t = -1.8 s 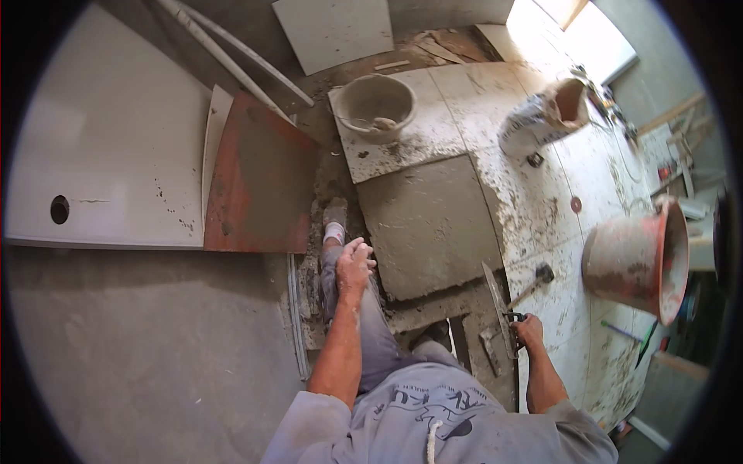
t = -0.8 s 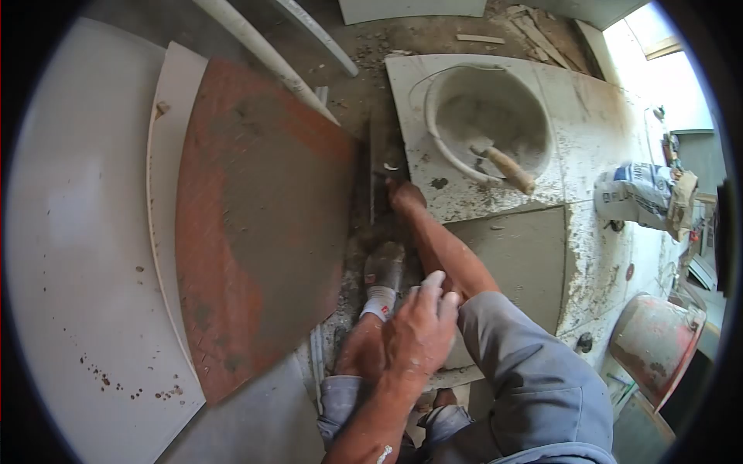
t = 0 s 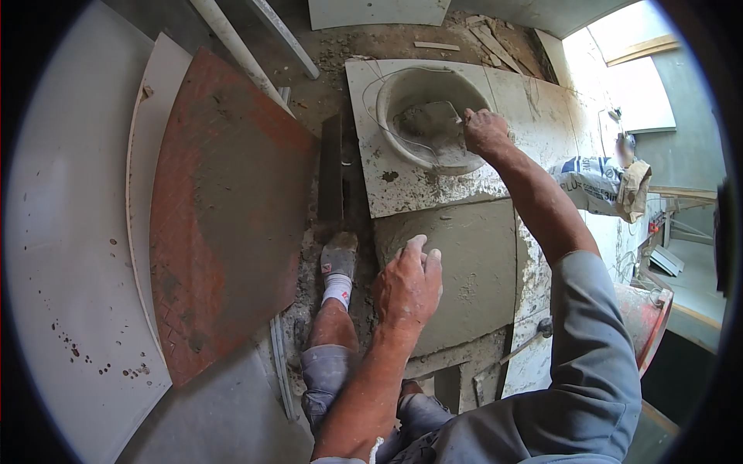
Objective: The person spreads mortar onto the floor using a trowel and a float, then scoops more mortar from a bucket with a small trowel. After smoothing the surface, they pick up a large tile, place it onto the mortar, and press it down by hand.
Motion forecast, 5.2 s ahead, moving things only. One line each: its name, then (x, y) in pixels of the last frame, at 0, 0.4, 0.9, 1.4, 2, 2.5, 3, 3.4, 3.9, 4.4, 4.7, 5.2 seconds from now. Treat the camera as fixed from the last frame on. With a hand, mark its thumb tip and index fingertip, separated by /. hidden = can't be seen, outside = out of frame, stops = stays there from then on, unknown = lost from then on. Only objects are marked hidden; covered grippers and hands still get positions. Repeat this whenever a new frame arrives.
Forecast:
small trowel with wooden handle: (450, 121) (453, 130) (507, 194) (475, 298) (505, 298) (480, 309) (505, 347) (520, 308) (506, 318) (485, 132) (446, 132) (445, 129)
left hand: (437, 254)/(423, 240) (440, 258)/(423, 246) (430, 285)/(421, 275) (434, 301)/(427, 292) (439, 304)/(431, 294) (444, 307)/(436, 299) (450, 307)/(442, 298) (450, 307)/(442, 296) (444, 295)/(437, 285) (440, 257)/(425, 247) (420, 239)/(403, 227) (435, 251)/(418, 240)
right hand: (467, 133)/(470, 130) (478, 149)/(481, 146) (514, 264)/(515, 254) (483, 347)/(485, 341) (506, 346)/(510, 338) (489, 356)/(494, 348) (505, 382)/(509, 376) (518, 352)/(521, 345) (516, 358)/(519, 351) (512, 163)/(515, 159) (466, 145)/(468, 144) (475, 164)/(480, 168)

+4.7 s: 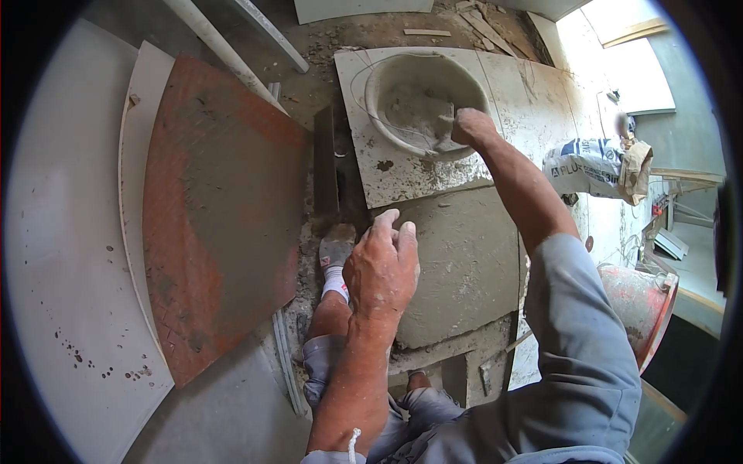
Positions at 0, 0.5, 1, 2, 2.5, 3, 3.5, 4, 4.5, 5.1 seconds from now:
small trowel with wooden handle: (439, 117) (437, 114) (456, 115) (451, 261) (487, 315) (512, 301) (518, 299) (518, 245) (483, 325) (511, 344)
left hand: (411, 228)/(394, 216) (427, 240)/(410, 228) (436, 272)/(420, 262) (427, 278)/(423, 270) unknown
right hand: (460, 130)/(461, 128) (469, 149)/(475, 153) (476, 167)/(476, 164) (477, 308)/(479, 299) (506, 351)/(508, 342) (516, 342)/(519, 338) (515, 335)/(517, 332) (521, 284)/(522, 283) (495, 360)/(499, 353) (508, 373)/(510, 373)

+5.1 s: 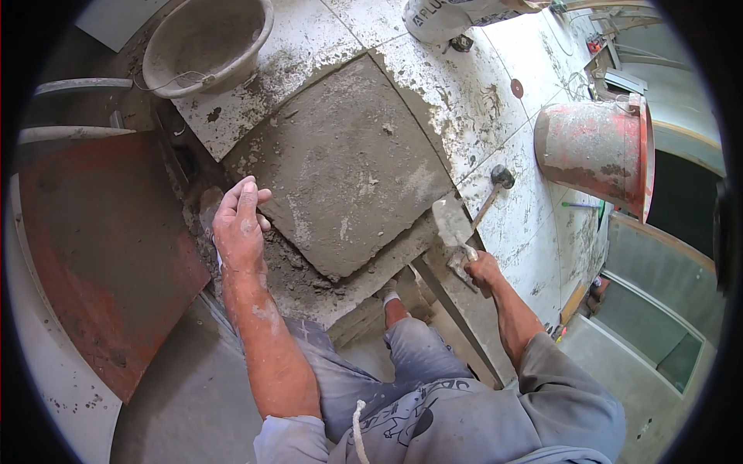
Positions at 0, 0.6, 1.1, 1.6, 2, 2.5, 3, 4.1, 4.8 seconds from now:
small trowel with wooden handle: (455, 229) (457, 205) (402, 207) (379, 126) (237, 19) (225, 26) (364, 138) (236, 30) (227, 54)
left hand: (251, 183)/(254, 180) (247, 185)/(251, 182) (246, 182)/(250, 180) (220, 173)/(228, 168) (183, 171)/(188, 169) (167, 168)/(170, 166) (211, 176)/(217, 175) (189, 189)/(197, 184) (174, 201)/(186, 194)
right hand: (468, 265)/(471, 264) (478, 242)/(483, 239) (428, 245)/(432, 237) (410, 178)/(418, 171) (260, 21)/(270, 18) (246, 35)/(260, 36) (404, 186)/(407, 177) (244, 40)/(264, 43) (360, 157)/(371, 156)

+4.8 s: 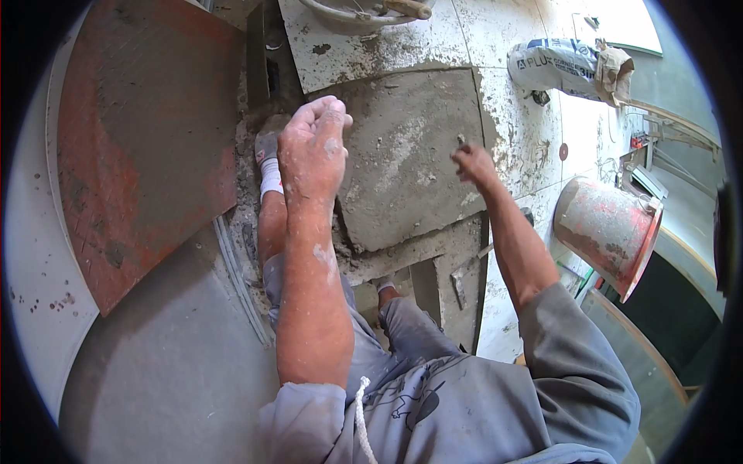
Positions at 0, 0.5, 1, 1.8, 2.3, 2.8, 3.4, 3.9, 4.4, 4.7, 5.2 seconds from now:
large white tile with reddish mortar-coated back: (149, 133) (149, 133) (151, 125) (171, 113) (193, 129) (219, 127) (417, 216) (462, 281) (420, 187) (403, 163) (398, 156)
left hand: (337, 102)/(336, 103) (178, 283)/(193, 263) (123, 306)/(133, 282) (150, 289)/(160, 275) (198, 244)/(214, 246) (210, 244)/(220, 253) (288, 358)/(294, 351) (397, 293)/(383, 299) (334, 223)/(337, 222) (331, 196)/(336, 195) (333, 189)/(336, 187)
right hand: (453, 154)/(458, 157) (478, 292)/(479, 281) (451, 204)/(451, 195) unknown

